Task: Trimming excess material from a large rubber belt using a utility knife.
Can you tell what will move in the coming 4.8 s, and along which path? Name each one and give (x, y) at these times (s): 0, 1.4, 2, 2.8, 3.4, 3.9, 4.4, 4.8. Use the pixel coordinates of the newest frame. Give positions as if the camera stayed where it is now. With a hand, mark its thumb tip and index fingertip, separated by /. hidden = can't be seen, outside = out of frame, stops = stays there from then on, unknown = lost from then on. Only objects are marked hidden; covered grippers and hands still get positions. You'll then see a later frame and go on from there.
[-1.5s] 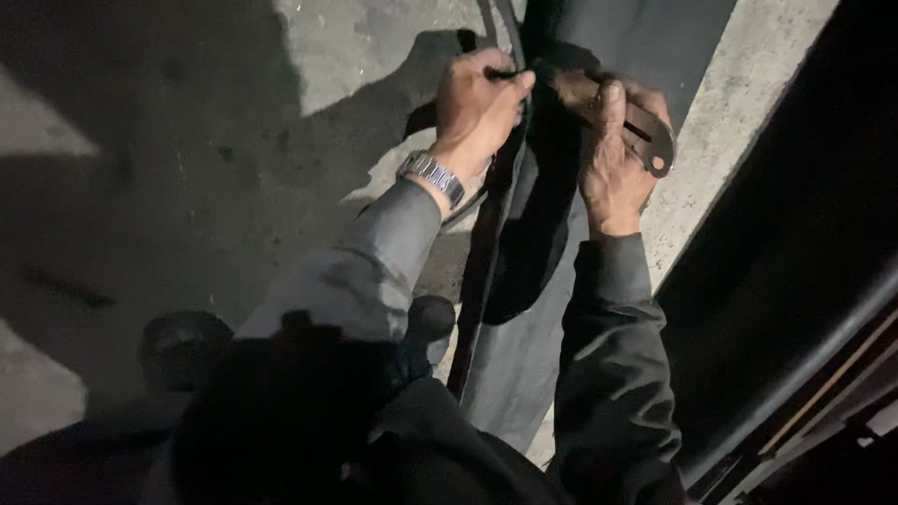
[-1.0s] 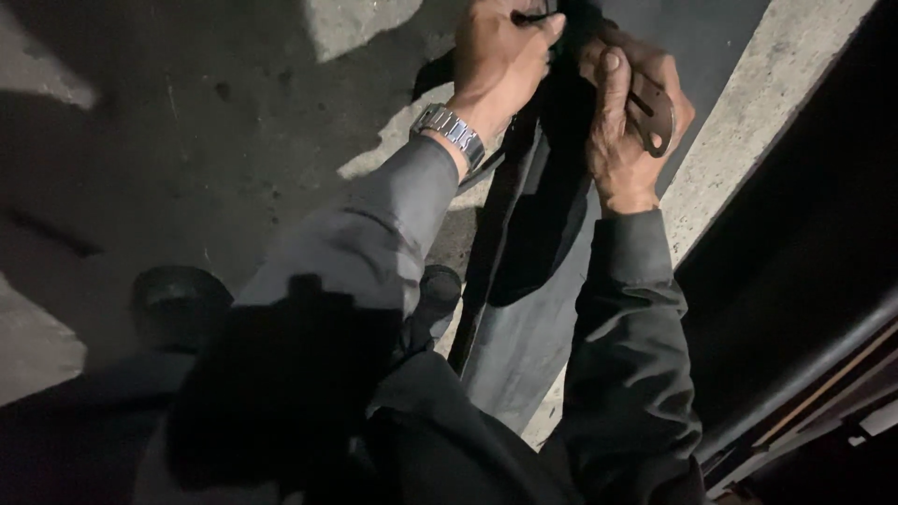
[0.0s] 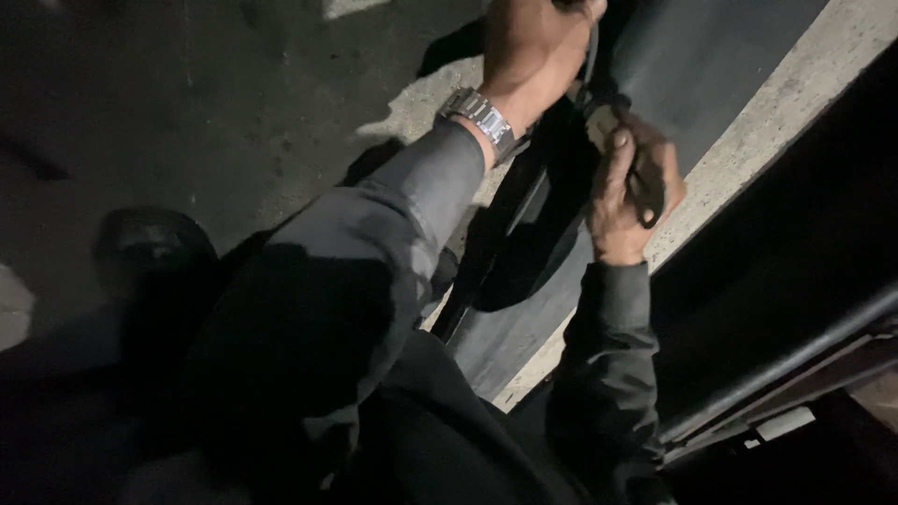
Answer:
metal utility knife: (631, 161) (633, 192) (609, 216) (688, 311) (672, 290) (599, 244) stops
long black rubber strip: (592, 28) (562, 83) (556, 89) (536, 111) (562, 130) (559, 132) stops
left hand: (601, 4)/(586, 12) (572, 111)/(562, 119) (565, 108)/(559, 113) (548, 177)/(525, 127) (541, 193)/(536, 176) (532, 188)/(532, 177) (522, 182)/(531, 170) (523, 176)/(535, 165)
right hand: (627, 130)/(628, 121) (636, 160)/(634, 147) (595, 188)/(597, 179) (705, 309)/(706, 282) (685, 289)/(684, 262) (592, 215)/(593, 199) (574, 213)/(574, 203) (570, 217)/(577, 204)

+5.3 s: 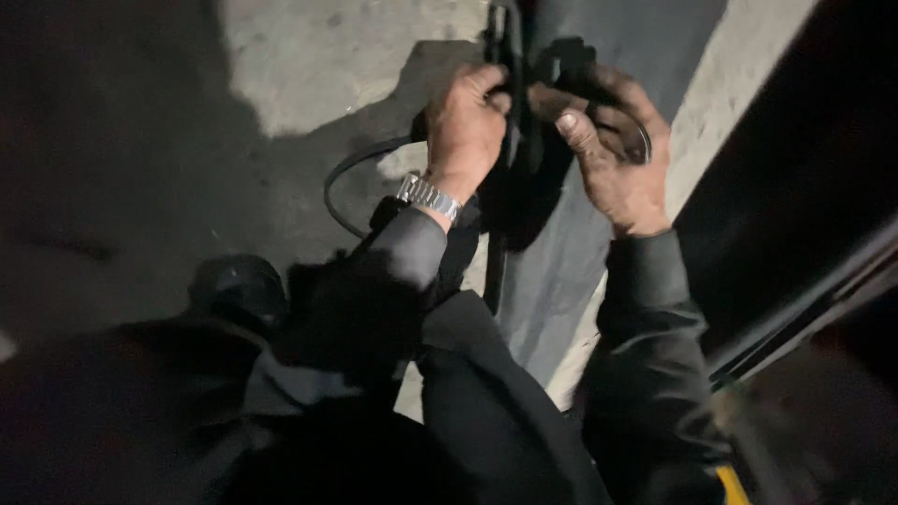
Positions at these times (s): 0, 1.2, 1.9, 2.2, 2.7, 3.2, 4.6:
metal utility knife: (606, 123) (580, 100) (586, 123) (586, 127) (617, 102) (613, 117) (589, 181)
long black rubber strip: (515, 56) (471, 54) (497, 57) (505, 56) (515, 74) (519, 71) (516, 115)
left hand: (508, 95)/(509, 71) (486, 83)/(482, 62) (503, 83)/(498, 68) (502, 83)/(505, 72) (502, 73)/(497, 81) (506, 75)/(497, 72) (503, 133)/(509, 120)
right hand: (565, 115)/(591, 73) (537, 113)/(538, 102) (545, 120)/(562, 115) (550, 123)/(556, 116) (583, 107)/(592, 91) (574, 123)/(571, 118) (556, 176)/(555, 160)

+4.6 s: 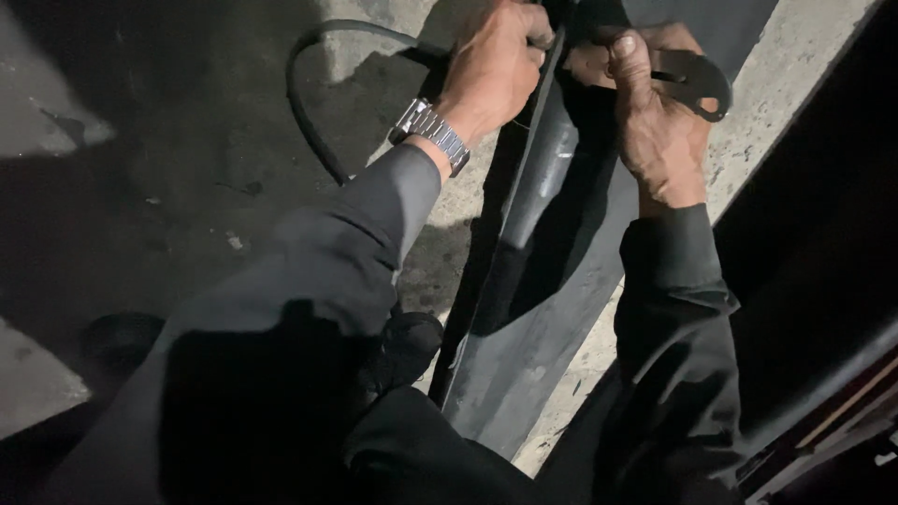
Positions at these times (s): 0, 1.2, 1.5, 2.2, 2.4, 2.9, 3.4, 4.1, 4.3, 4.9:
metal utility knife: (659, 73) (621, 144) (613, 161) (788, 191) (717, 208) (611, 134) (589, 173) (580, 201) stops
long black rubber strip: (561, 31) (554, 69) (555, 77) (526, 31) (527, 42) (508, 48) (503, 67) (485, 82) (490, 81) (523, 108)
left hand: (541, 54)/(551, 39) (516, 118)/(529, 107) (515, 124)/(528, 111) (524, 84)/(519, 75) (525, 91)/(524, 76) (522, 91)/(510, 76) (517, 80)/(510, 80) (498, 82)/(494, 79) (499, 92)/(494, 94) (530, 131)/(520, 124)
right hand: (625, 48)/(615, 54) (585, 114)/(585, 121) (579, 128)/(577, 131) (824, 180)/(828, 148) (766, 201)/(742, 177) (622, 107)/(609, 101) (570, 139)/(565, 130) (560, 168)/(562, 164) (570, 172)/(570, 172) (572, 168)/(570, 164)

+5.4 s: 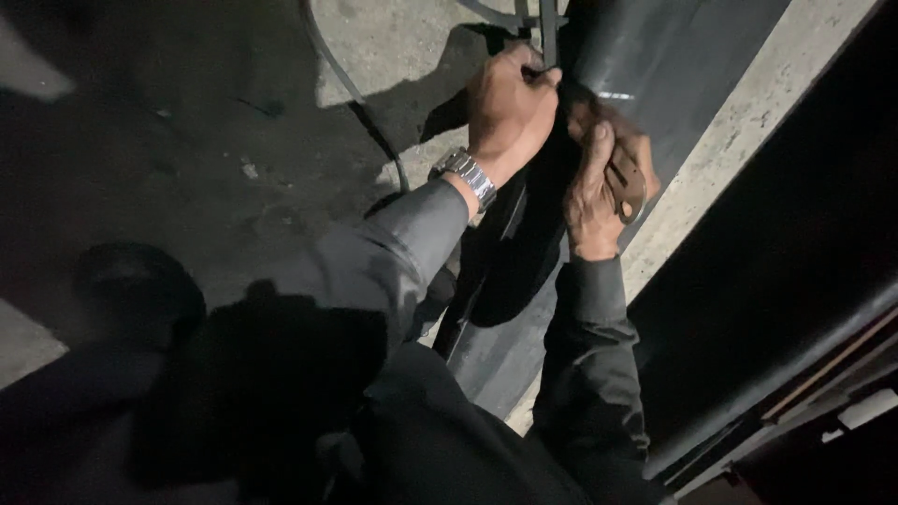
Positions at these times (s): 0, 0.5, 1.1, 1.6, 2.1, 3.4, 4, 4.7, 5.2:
metal utility knife: (612, 166) (584, 211) (560, 258) (671, 279) (670, 263) (667, 448) (676, 395) (584, 363) (593, 246)
long black rubber strip: (549, 39) (506, 43) (455, 25) (387, 65) stops
short thin rubber strip: hidden hidden hidden hidden hidden hidden hidden (485, 246) (492, 183)
left hand: (556, 68)/(547, 71) (517, 75)/(511, 80) (467, 53)/(455, 54) (543, 183)/(541, 110) (541, 194)/(553, 113) (503, 290)/(500, 237) (504, 244)/(509, 224) (478, 262)/(486, 241) (492, 168)/(492, 151)
right hand: (606, 125)/(602, 118) (579, 177)/(578, 171) (558, 238)/(561, 226) (708, 285)/(685, 256) (711, 259)/(687, 229) (688, 448)/(693, 458) (722, 420)/(691, 381) (610, 368)/(595, 342) (602, 255)/(606, 229)

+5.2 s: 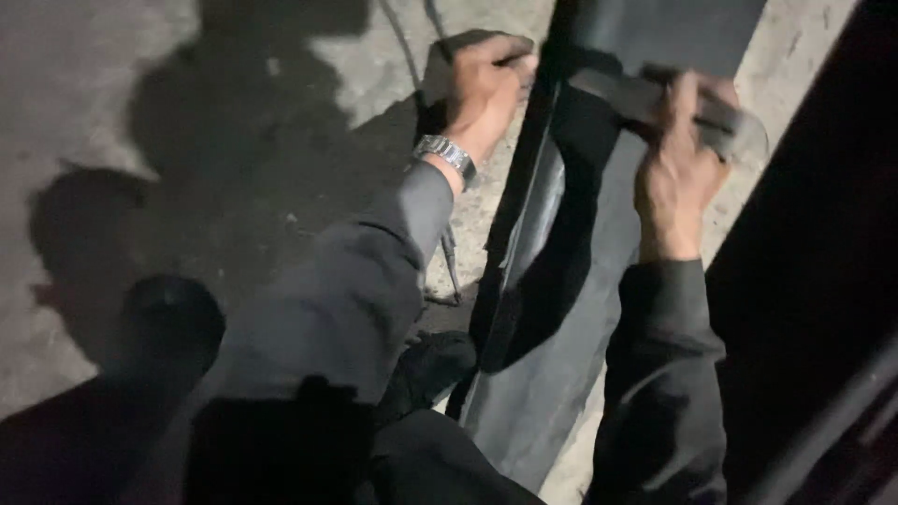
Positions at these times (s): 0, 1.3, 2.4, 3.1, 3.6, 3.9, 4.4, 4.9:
metal utility knife: (673, 112) (655, 77) (635, 125) (625, 159) (616, 185) (614, 202) (596, 230) (584, 260)
short thin rubber strip: (544, 84) (590, 61) (573, 102) (571, 119) (572, 121) (564, 131) (554, 148) (547, 166)
left hand: (545, 59)/(544, 46) (566, 49)/(572, 53) (549, 99)/(563, 88) (542, 128)/(556, 121) (536, 146)/(550, 137) (532, 159)/(545, 154) (523, 188)/(537, 182) (517, 212)/(528, 207)
right hand: (688, 111)/(687, 94) (636, 42)/(638, 59) (615, 90)/(614, 99) (603, 122)/(602, 132) (594, 149)/(594, 153) (588, 165)/(589, 171) (571, 196)/(568, 196) (559, 224)/(556, 222)

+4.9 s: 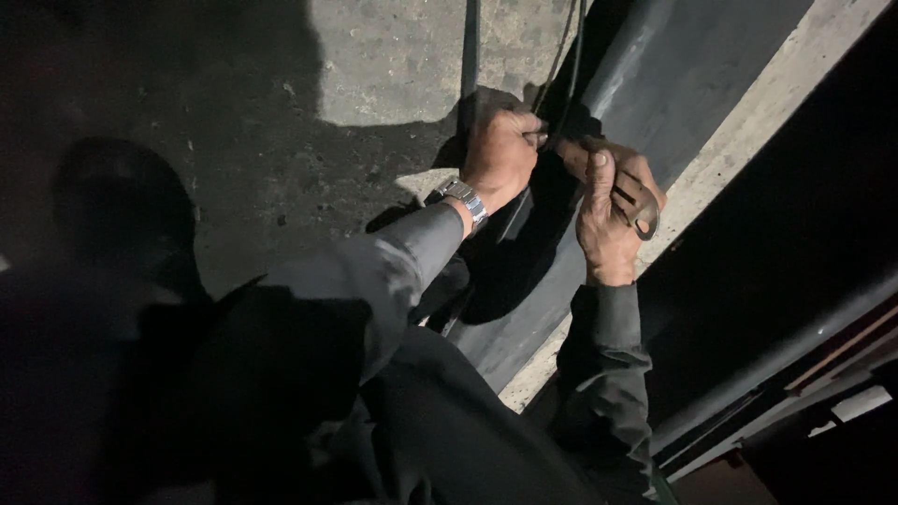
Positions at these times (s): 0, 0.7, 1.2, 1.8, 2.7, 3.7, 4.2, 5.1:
metal utility knife: (620, 192) (593, 230) (586, 247) (577, 253) (647, 442) hidden hidden hidden
short thin rubber strip: (572, 81) (551, 106) (548, 98) outside stops
left hand: (533, 134)/(546, 128) (513, 170)/(527, 157) (509, 182)/(520, 161) (566, 192)/(578, 126) outside outside outside unknown
right hand: (600, 149)/(592, 147) (575, 193)/(573, 188) (569, 210)/(567, 203) (559, 220)/(566, 215) (703, 464)/(672, 426) unknown

